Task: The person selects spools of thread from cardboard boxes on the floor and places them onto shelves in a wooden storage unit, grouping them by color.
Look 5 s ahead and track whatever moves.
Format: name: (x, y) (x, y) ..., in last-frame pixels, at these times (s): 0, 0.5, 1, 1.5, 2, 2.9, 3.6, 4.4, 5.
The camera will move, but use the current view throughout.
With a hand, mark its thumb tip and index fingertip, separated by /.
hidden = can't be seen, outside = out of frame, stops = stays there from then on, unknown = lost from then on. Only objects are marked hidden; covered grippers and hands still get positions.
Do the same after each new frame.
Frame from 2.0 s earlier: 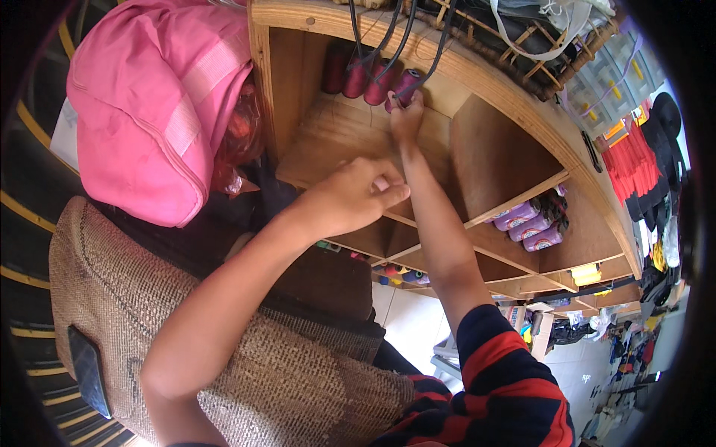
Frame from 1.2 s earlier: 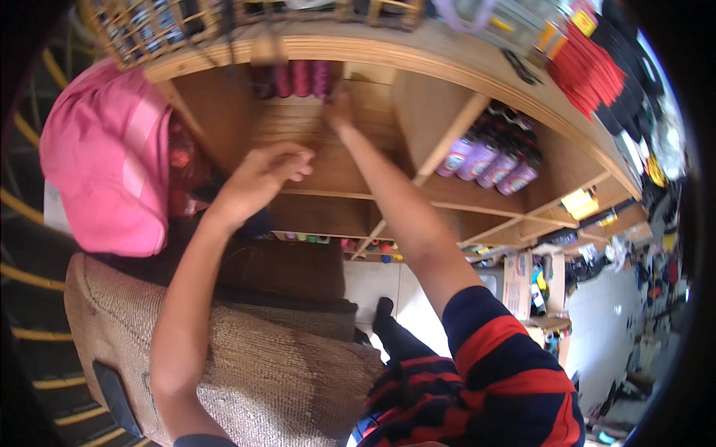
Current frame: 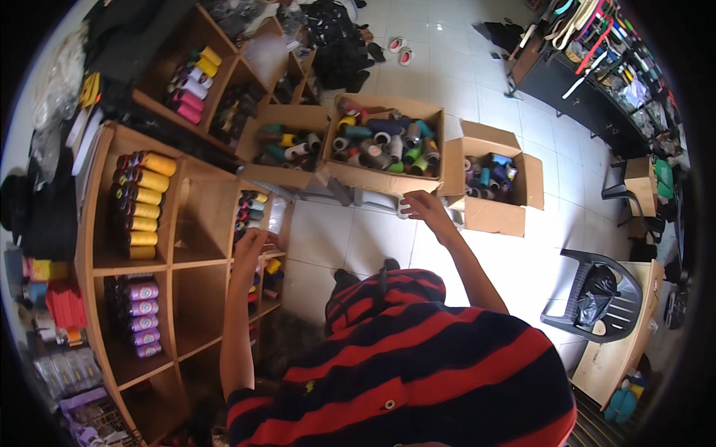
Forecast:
pale blue thread spool: hidden hidden hidden hidden hidden hidden (345, 121) (345, 121) (354, 139)
white thread spool: (298, 151) (298, 151) (302, 157) (306, 164) stops
plastic-wrapped maroon thread spool: (351, 108) (351, 108) (351, 108) (351, 108) (351, 108) (351, 108) (362, 139) (372, 140) (370, 123)
tan thread spool: hidden hidden (375, 118) (375, 118) (375, 118) (382, 130) (432, 134) (424, 126) (424, 126)
teal thread spool: (356, 132) (356, 132) (356, 132) (356, 132) (356, 132) (356, 132) (356, 132) (378, 129) (378, 125)
left hand: (263, 231)/(270, 237) (325, 170)/(328, 174) (306, 169)/(302, 153) (306, 164)/(301, 152) (301, 147)/(297, 143) (340, 118)/(333, 106) (357, 156)/(361, 140) (371, 143)/(368, 137) (365, 158)/(361, 140)
right hand: (410, 200)/(405, 198) (451, 195)/(447, 195) (410, 162)/(409, 166) (381, 126)/(378, 129) (373, 131)/(370, 131) (380, 133)/(394, 125) (428, 137)/(442, 129) (385, 137)/(383, 121) (368, 132)/(365, 116)

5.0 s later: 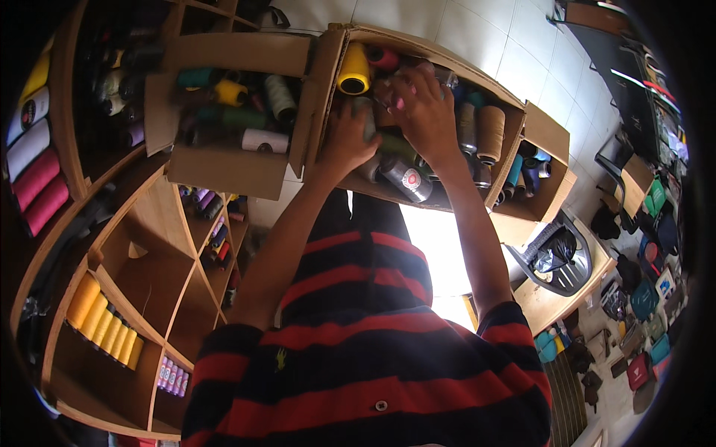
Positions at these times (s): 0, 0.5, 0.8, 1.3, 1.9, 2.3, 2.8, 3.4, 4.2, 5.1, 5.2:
pale blue thread spool: (364, 117) (350, 156) (328, 169) (319, 222) (304, 275) (312, 321) (332, 341) (340, 412) (307, 443) (230, 406) (233, 402)
red thread spool: hidden (344, 107) (344, 107) (343, 97) (343, 89) (342, 84) (335, 129) (292, 401) (274, 443) (193, 386) (187, 379)
neon orange thread spool: hidden (358, 115) (358, 115) (357, 111) (356, 107) (355, 105) (369, 150) (321, 427) (297, 441) (220, 421) (222, 417)
plastic-wrapped maroon thread spool: (401, 95) (405, 65) (415, 66) (415, 66) (415, 66) (415, 66) hidden hidden hidden hidden hidden
left hand: (374, 135)/(370, 101) (348, 173)/(346, 137) (321, 181)/(314, 161) (315, 228)/(306, 212) (307, 275)/(296, 261) (314, 317)/(303, 306) (321, 343)/(315, 331) (329, 412)/(320, 400) (313, 432)/(310, 424) (221, 411)/(218, 403) (223, 407)/(221, 399)
right hand: (393, 111)/(395, 82) (429, 92)/(433, 66) (401, 109)/(400, 92) (342, 126)/(338, 88) (349, 112)/(342, 73) (353, 85)/(348, 64) (358, 104)/(367, 82) (285, 414)/(277, 409) (269, 444)/(259, 442) (197, 400)/(189, 400) (192, 394)/(182, 393)

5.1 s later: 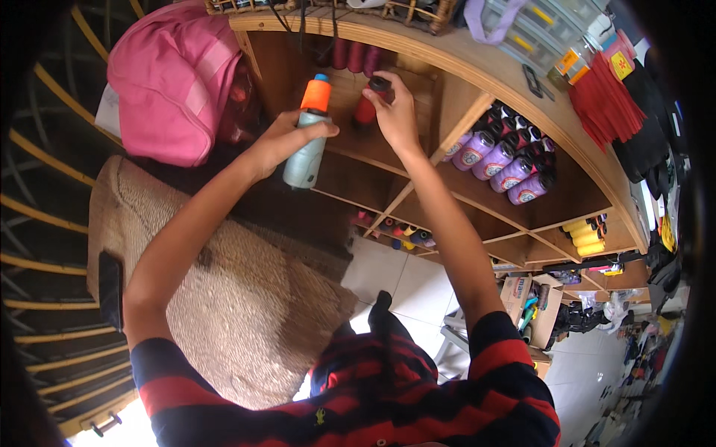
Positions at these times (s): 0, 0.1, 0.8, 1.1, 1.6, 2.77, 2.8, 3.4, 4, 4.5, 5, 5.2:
pale blue thread spool: (305, 151) (296, 156) (291, 158) (291, 160) (287, 146) (306, 137) (307, 136) (306, 133) (309, 121) (314, 123) (322, 126) (351, 105)
red thread spool: (369, 104) (356, 90) (391, 76) (398, 54) hidden hidden hidden hidden hidden hidden hidden hidden
neon orange thread spool: (317, 96) (308, 105) (300, 105) (300, 106) (295, 97) (358, 93) (367, 89) (406, 52) (390, 38) stops
left hand: (334, 129)/(330, 130) (329, 138)/(323, 139) (340, 147)/(335, 153) (341, 152)/(336, 154) (337, 144)/(330, 151) (334, 124)/(330, 123) (334, 122)/(330, 122) (340, 130)/(331, 128) (344, 132)/(331, 130) (339, 129)/(331, 128) (341, 114)/(333, 108) (340, 127)/(324, 106)
right hand: (364, 90)/(376, 75) (350, 77)/(365, 63) (382, 49)/(389, 42) (388, 29)/(401, 18) (356, 13)/(367, 2) (369, 84)/(366, 83) (376, 82)/(376, 81) (402, 50)/(409, 47) (399, 55)/(395, 49) (403, 66)/(407, 61) (319, 155)/(331, 121) (340, 121)/(355, 108)

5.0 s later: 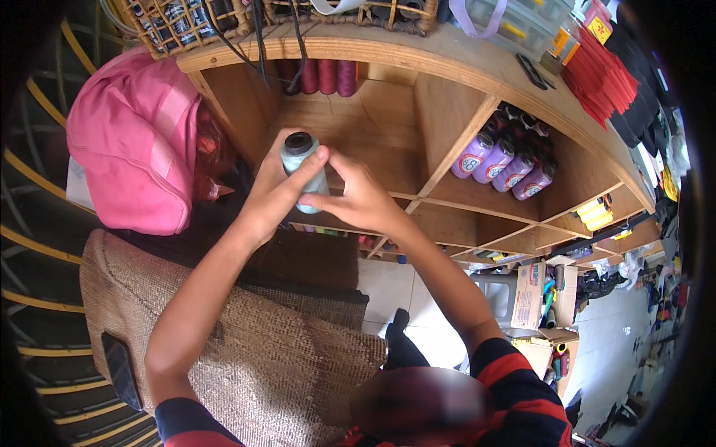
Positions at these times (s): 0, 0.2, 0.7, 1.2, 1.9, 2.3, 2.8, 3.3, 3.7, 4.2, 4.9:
pale blue thread spool: (304, 171) (332, 135) (373, 83) (371, 65) (378, 74) (378, 74) (378, 74) (378, 74) (378, 74) (378, 74) hidden
left hand: (323, 149)/(311, 142) (324, 164)/(300, 140) (344, 201)/(337, 180) (351, 212)/(346, 199) (342, 223)/(339, 220) (341, 152)/(337, 150) (346, 95)/(339, 88) (368, 91)/(363, 79) (334, 98)/(325, 89) (312, 100)/(302, 91) (367, 159)/(362, 157)
right hand: (306, 198)/(312, 157) (322, 155)/(335, 135) (363, 91)/(374, 79) (365, 72)/(375, 62) (367, 148)/(371, 131) (464, 298)/(463, 289) (475, 363)/(473, 357) (467, 351)/(465, 348) (464, 352)/(462, 348) (464, 360)/(463, 356) (490, 316)/(486, 299)

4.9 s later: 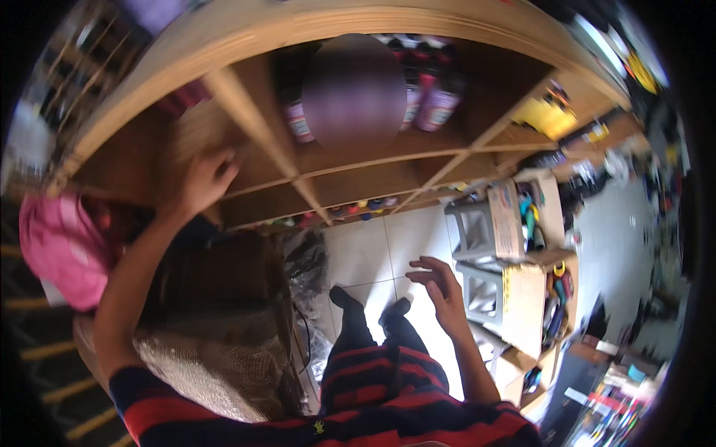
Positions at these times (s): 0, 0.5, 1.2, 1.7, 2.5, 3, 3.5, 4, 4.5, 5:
left hand: (235, 162)/(233, 161) (457, 201)/(442, 212) (645, 334)/(636, 338) unknown
right hand: (427, 281)/(422, 259) (537, 307)/(539, 290) (569, 341)/(567, 337) (567, 334)/(566, 331) (543, 393)/(547, 390) (517, 380)/(519, 387) (513, 371)/(513, 383) (518, 381)/(520, 391) (521, 389)/(522, 395) (539, 373)/(548, 376)

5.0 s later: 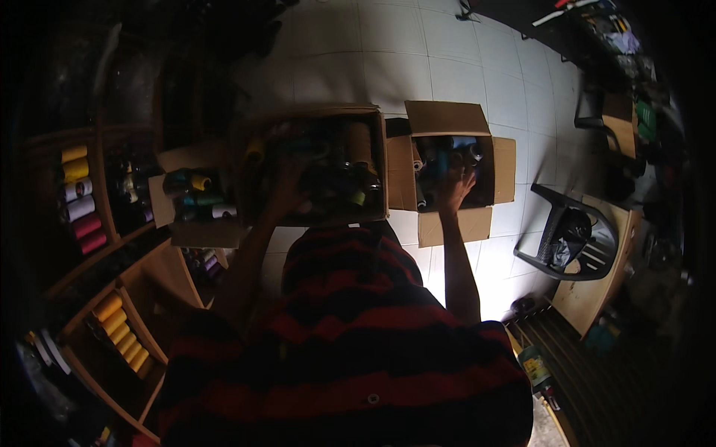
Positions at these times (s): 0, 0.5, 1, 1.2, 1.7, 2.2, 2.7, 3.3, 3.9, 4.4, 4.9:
navy thread spool: hidden (344, 153) (330, 149) (301, 152) (299, 147) (334, 141) (324, 133) stops
light grey thread spool: hidden hidden hidden hidden hidden (316, 168) (324, 163) (337, 160) (342, 152) hidden hidden
olive green thread spool: hidden hidden (278, 193) (278, 193) (278, 193) (278, 193) (300, 190) (300, 186) (306, 187) (300, 190) hidden
left hand: (311, 187)/(308, 163) (289, 189)/(289, 182) (317, 207)/(315, 187) (312, 206)/(311, 196) (279, 210)/(276, 196) (310, 185)/(305, 177) (282, 194)/(283, 180) (291, 192)/(279, 172) (267, 171)/(267, 162) (293, 177)/(289, 177) (321, 191)/(300, 181)
right hand: (443, 169)/(459, 154) (344, 190)/(345, 165) (330, 168)/(343, 153) (304, 163)/(316, 150) (305, 158)/(310, 142) (343, 165)/(345, 148) (328, 184)/(319, 169) (338, 174)/(337, 156) (330, 163)/(357, 153) (309, 174)/(306, 160) (275, 196)/(267, 180)

